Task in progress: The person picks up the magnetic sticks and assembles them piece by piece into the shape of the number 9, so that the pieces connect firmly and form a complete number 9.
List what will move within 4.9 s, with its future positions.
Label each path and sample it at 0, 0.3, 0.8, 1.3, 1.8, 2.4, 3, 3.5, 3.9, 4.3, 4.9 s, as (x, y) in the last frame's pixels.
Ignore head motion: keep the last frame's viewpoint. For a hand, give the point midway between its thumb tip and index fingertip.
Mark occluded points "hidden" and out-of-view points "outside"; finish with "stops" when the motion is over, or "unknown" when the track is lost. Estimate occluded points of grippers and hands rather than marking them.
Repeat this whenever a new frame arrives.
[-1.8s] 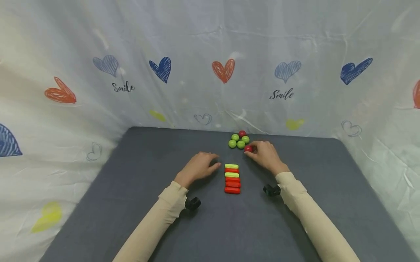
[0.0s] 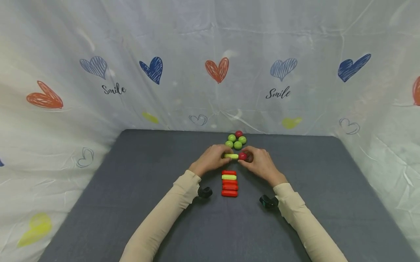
green magnetic ball: (229, 144) (229, 144) (229, 144) (229, 144) (230, 144) (221, 151) (221, 155) (219, 154) stops
left hand: (231, 158) (231, 158) (231, 158) (228, 146) (230, 145) (220, 152) (222, 155) (225, 156) (223, 153) stops
right hand: (239, 157) (235, 157) (235, 159) (237, 158) (238, 157) (239, 156) (236, 157) (234, 156) (239, 157) (228, 172) (230, 173)

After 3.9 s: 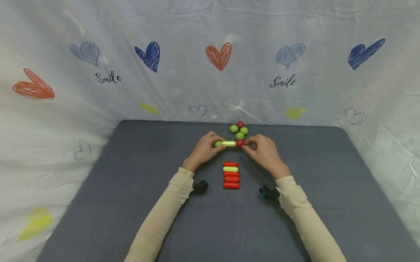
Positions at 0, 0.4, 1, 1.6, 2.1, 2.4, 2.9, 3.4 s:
red magnetic stick: (230, 164) (230, 164) (230, 163) (241, 153) (244, 153) stops
right hand: (240, 148) (230, 163) (231, 165) (242, 158) stops

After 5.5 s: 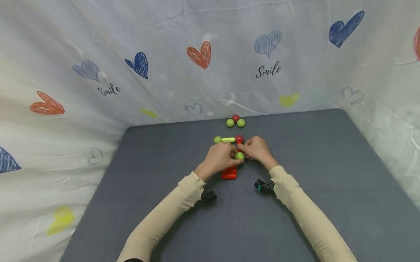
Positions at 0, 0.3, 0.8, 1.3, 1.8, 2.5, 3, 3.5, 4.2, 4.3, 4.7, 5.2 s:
left hand: (236, 160) (237, 158) (237, 157) (238, 156) (225, 156) (224, 160) (223, 159) (222, 159) (225, 155) stops
right hand: (240, 151) (241, 150) (241, 150) (239, 154) (240, 155) (241, 155) (240, 154) (241, 155) (240, 154) (239, 154) (235, 155) (233, 156)

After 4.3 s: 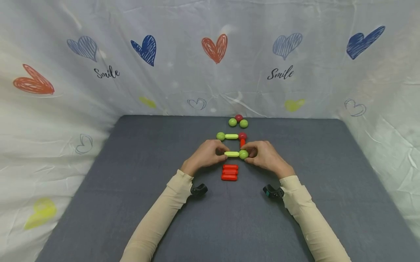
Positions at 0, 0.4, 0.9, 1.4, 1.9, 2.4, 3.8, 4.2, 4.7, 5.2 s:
red magnetic stick: (230, 167) (230, 167) (230, 167) (230, 167) (230, 167) (230, 167) (220, 153) (216, 143) (218, 144) (220, 144)
left hand: (227, 155) (227, 155) (226, 155) (221, 127) (225, 150) (230, 126) (215, 156) (214, 144) (216, 147) (218, 148)

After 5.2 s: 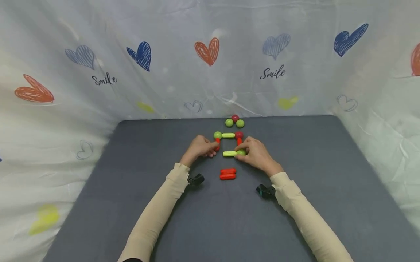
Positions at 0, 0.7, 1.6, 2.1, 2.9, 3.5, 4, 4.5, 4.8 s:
green magnetic ball: (240, 124) (239, 123) (221, 148) (217, 153) stops
right hand: (233, 154) (239, 123) (222, 151) (218, 157) (228, 155) (231, 154) (232, 162) (226, 173) (230, 169)

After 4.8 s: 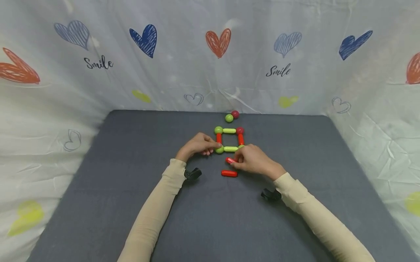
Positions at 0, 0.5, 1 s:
red magnetic stick: (232, 162) (246, 162) (244, 159)
right hand: (233, 166) (247, 166) (244, 162)

